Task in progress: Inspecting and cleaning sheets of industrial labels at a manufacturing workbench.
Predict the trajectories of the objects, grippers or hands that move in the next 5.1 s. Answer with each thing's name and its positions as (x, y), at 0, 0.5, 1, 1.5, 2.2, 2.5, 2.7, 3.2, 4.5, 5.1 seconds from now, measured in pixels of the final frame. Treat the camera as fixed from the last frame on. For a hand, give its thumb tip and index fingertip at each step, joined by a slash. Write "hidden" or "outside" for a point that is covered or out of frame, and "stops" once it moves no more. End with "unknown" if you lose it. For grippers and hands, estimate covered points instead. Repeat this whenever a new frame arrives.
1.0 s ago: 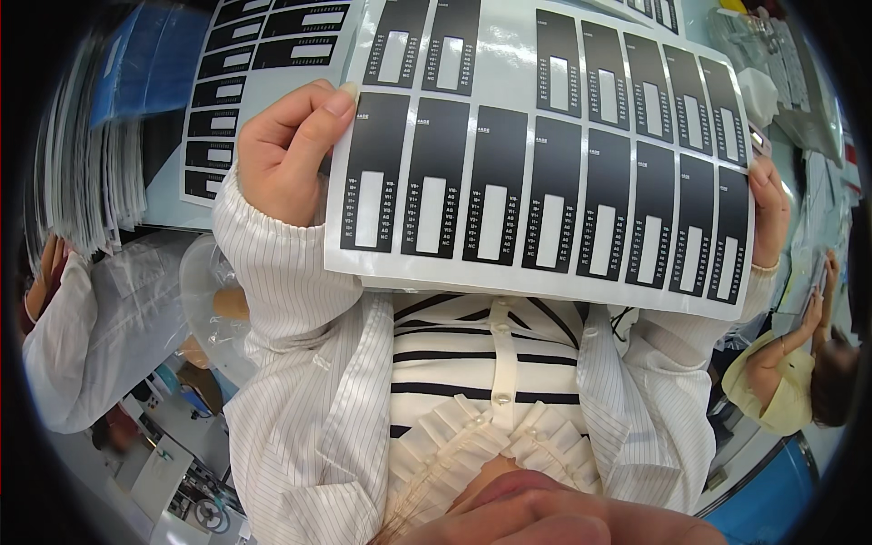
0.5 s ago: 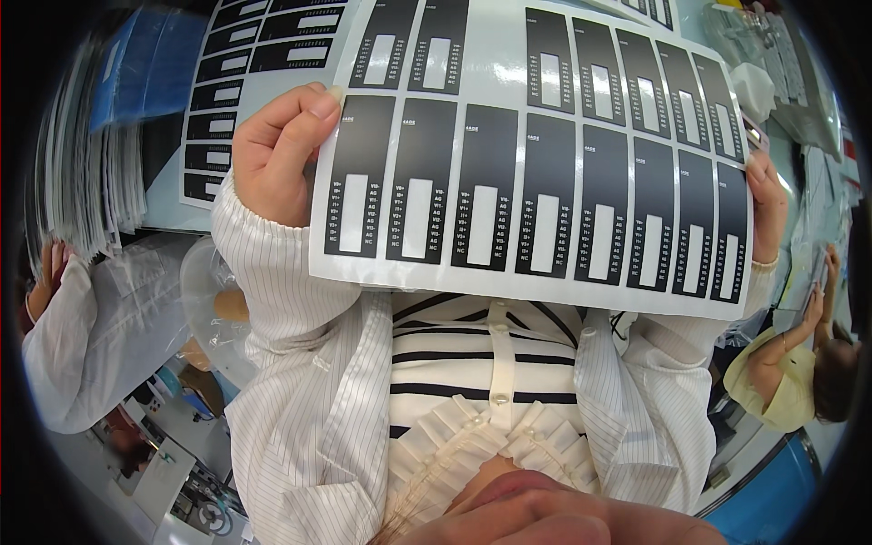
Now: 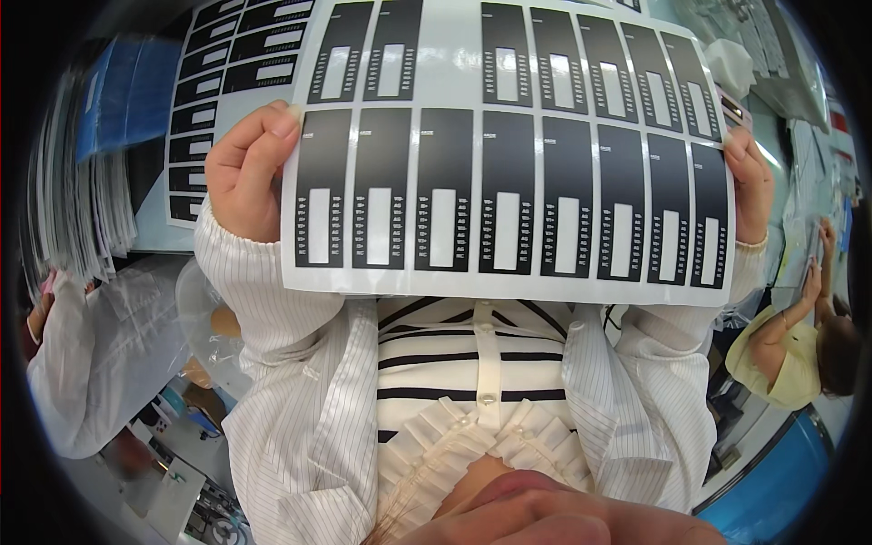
left hand: (290, 126)/(301, 146) (286, 124)/(301, 142) (274, 120)/(292, 145) (269, 126)/(286, 147) (271, 128)/(289, 146) (272, 127)/(292, 149) (280, 127)/(300, 147) (296, 126)/(304, 156) (308, 137)/(288, 106) (315, 134)/(283, 105)
right hand: (728, 143)/(720, 154) (722, 141)/(718, 160) (715, 141)/(711, 162) (709, 143)/(702, 163) (707, 143)/(702, 163) (708, 146)/(707, 168) (710, 147)/(711, 169) (715, 147)/(714, 166) (327, 80)/(284, 45) (324, 65)/(294, 37)

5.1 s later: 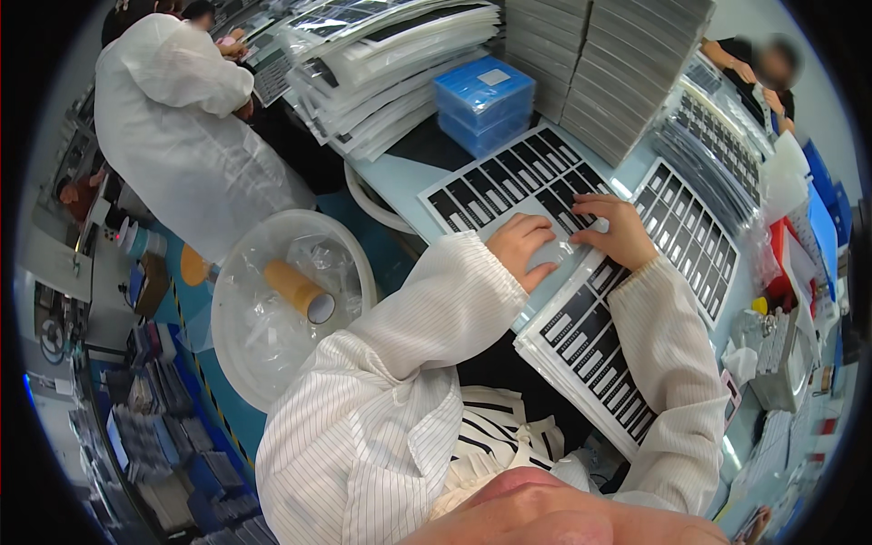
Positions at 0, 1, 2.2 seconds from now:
single black label with window: (560, 213) (609, 185) (639, 298)
left hand: (548, 267)/(551, 237) (543, 265)/(549, 239) (559, 290)/(573, 267)
right hand: (578, 240)/(578, 211) (649, 187)/(644, 182) (625, 325)/(634, 310)

